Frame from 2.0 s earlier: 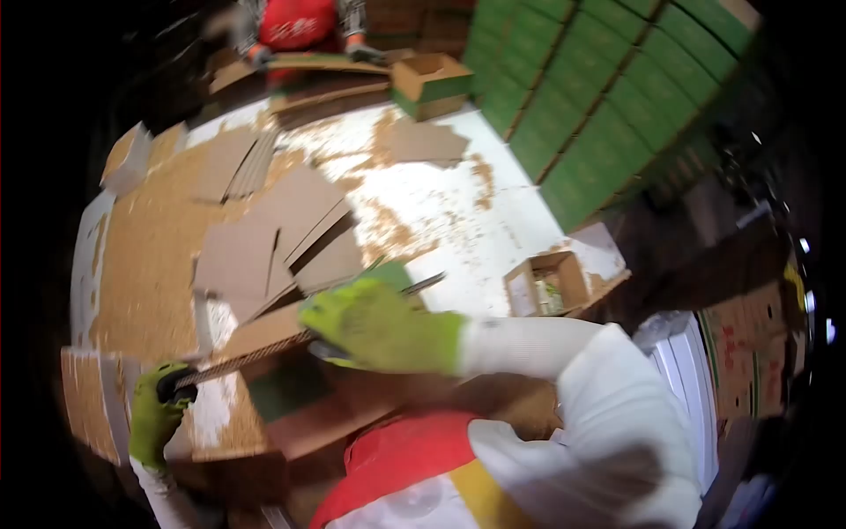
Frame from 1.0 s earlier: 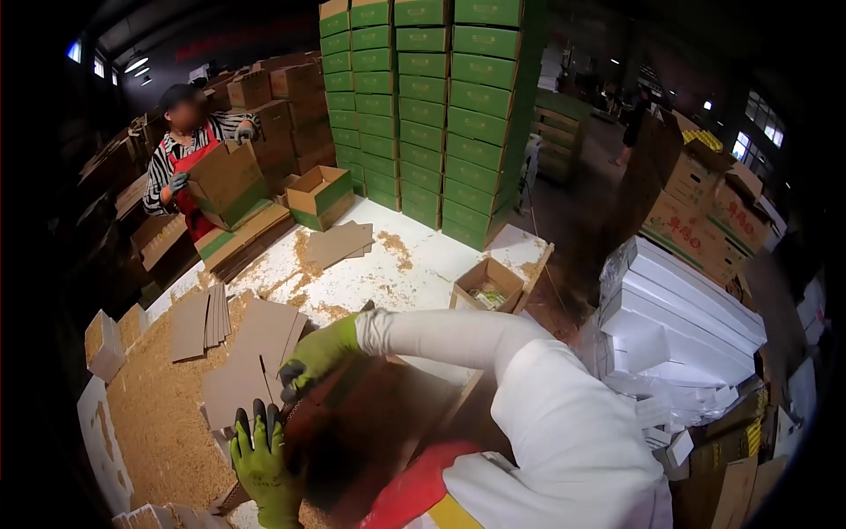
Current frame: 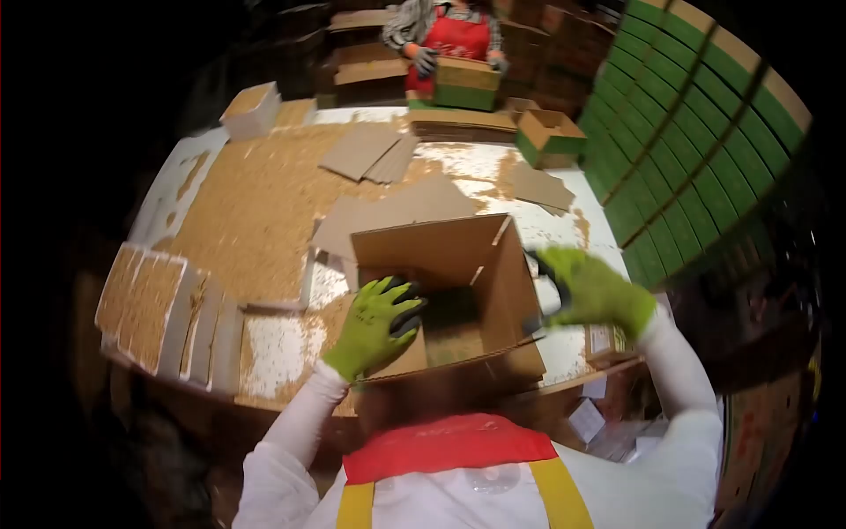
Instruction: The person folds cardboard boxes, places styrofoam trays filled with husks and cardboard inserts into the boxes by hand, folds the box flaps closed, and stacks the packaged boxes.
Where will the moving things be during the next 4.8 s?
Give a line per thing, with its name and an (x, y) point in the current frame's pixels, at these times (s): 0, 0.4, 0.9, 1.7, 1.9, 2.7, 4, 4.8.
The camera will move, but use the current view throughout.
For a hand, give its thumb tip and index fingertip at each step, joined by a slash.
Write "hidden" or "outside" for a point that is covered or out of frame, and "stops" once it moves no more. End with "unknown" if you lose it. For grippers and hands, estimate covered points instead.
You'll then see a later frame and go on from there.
green and brown cardboard box: (443, 304) (441, 316) (446, 289) (377, 350) (373, 344) (390, 338) (435, 333) (437, 358)
styrofoam tray of husks: (271, 275) (271, 275) (271, 275) (276, 277) (285, 272) (451, 331) (426, 342) (435, 349)
left hand: (416, 326)/(424, 305) (416, 316)/(401, 271) (414, 361)/(363, 306) (362, 350)/(342, 340) (363, 350)/(339, 333) (355, 345)/(345, 320) (364, 333)/(356, 320) (342, 398)/(340, 367)
right hand: (512, 343)/(505, 275) (479, 217)/(484, 184) (534, 297)/(511, 310) (279, 263)/(306, 272) (291, 254)/(316, 252) (460, 288)/(444, 268) (447, 309)/(431, 296) (511, 306)/(501, 285)

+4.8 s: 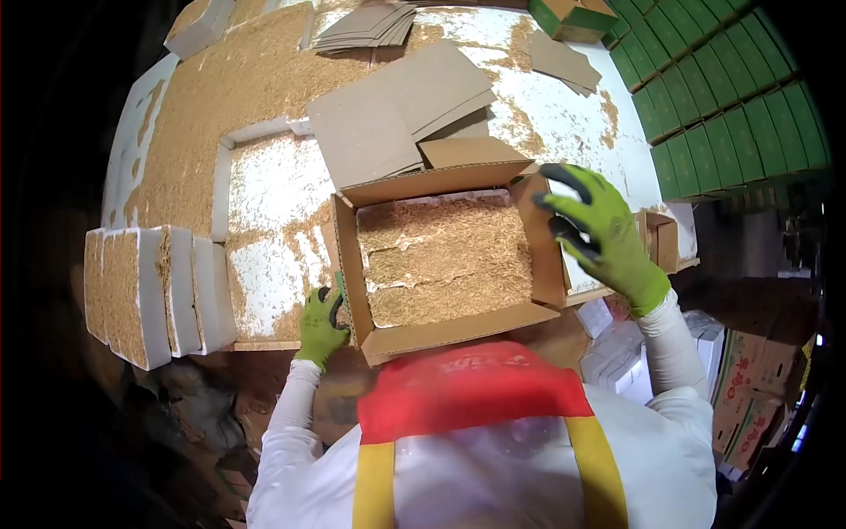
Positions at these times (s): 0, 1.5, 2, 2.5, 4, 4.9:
green and brown cardboard box: (447, 258) (443, 273) (443, 273) (443, 273) (409, 184) (525, 145)
cardboard insert sheet: (364, 132) (366, 139) (336, 138) (324, 139) hidden hidden
small brown box of leaflets: (657, 242) (636, 245) (610, 247) stops
left hand: (344, 325)/(337, 290) (387, 114)/(411, 89) (367, 143)/(395, 129) (355, 113)/(375, 102) (423, 275)/(387, 249) (482, 164)/(478, 159)
right hand: (556, 232)/(545, 203) (621, 270)/(637, 254) (616, 247)/(621, 233) (607, 242)/(601, 238) (376, 283)/(363, 258) (645, 211)/(651, 187)

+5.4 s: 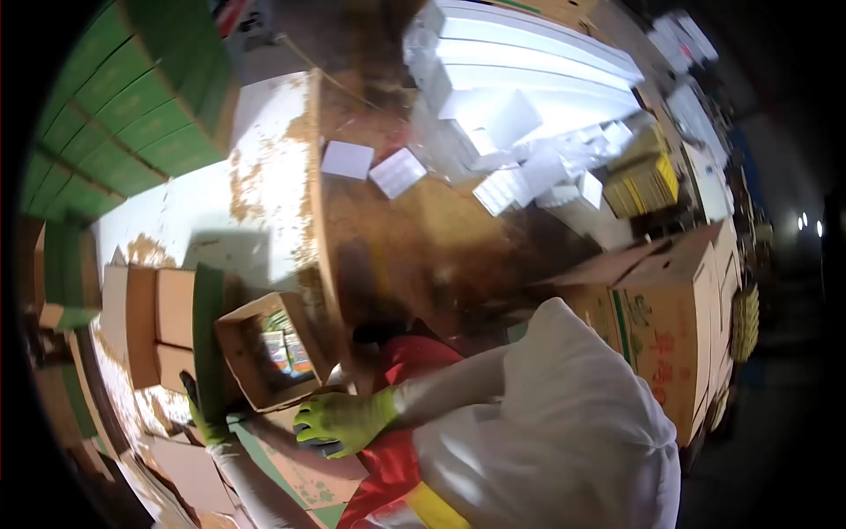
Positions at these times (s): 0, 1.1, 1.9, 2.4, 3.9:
green and brown cardboard box: (165, 328) (173, 352) stops
green and brown cardboard box: (307, 469) (303, 527) outside outside outside
left hand: (183, 390)/(190, 375) outside outside outside outside
right hand: (325, 450)/(300, 435) outside outside outside outside

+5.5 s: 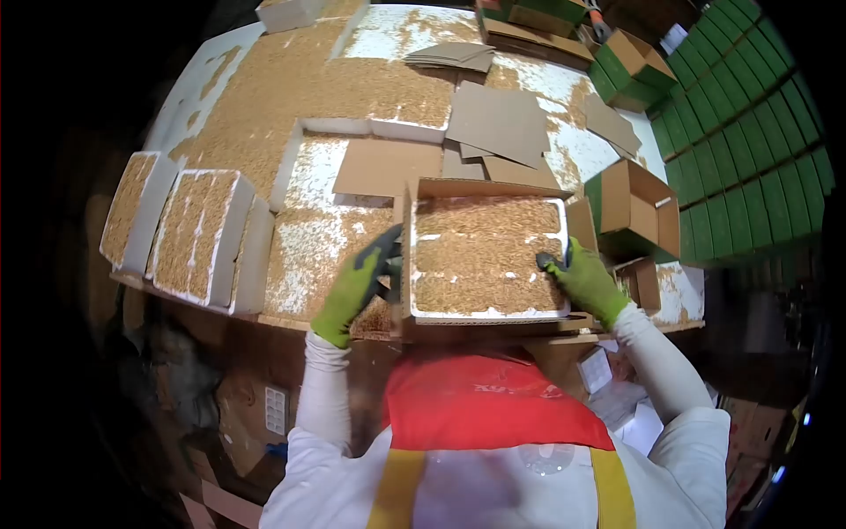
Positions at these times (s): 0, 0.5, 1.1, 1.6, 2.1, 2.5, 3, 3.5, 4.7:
green and brown cardboard box: (634, 212) (634, 212) (634, 212) (634, 212) (634, 212) (654, 228) (652, 231) stops
green and brown cardboard box: (489, 262) (505, 259) (505, 259) (505, 259) (516, 256) (648, 169) (664, 195) (658, 190) (658, 190)
green and brown cardboard box: (582, 225) (582, 225) (582, 225) (582, 225) (582, 225) (582, 225) (582, 225) (582, 225) (511, 233)
cardboard insert sheet: (383, 168) (390, 157) (490, 146) (507, 264) hidden hidden hidden hidden hidden
left hand: (389, 249)/(394, 225) (360, 178)/(371, 156) (451, 229)/(507, 175) (442, 294)/(449, 256) (451, 257)/(436, 237) (608, 166)/(594, 163) (631, 185)/(603, 182) (401, 289)/(364, 265) (479, 271)/(493, 221)
right hand: (543, 261)/(562, 251) (641, 264)/(652, 262) (610, 271)/(618, 248) (618, 253)/(618, 233) (551, 257)/(566, 226) (689, 233)/(681, 229) (664, 236)/(668, 230) (619, 284)/(622, 269) (505, 153)/(505, 109)

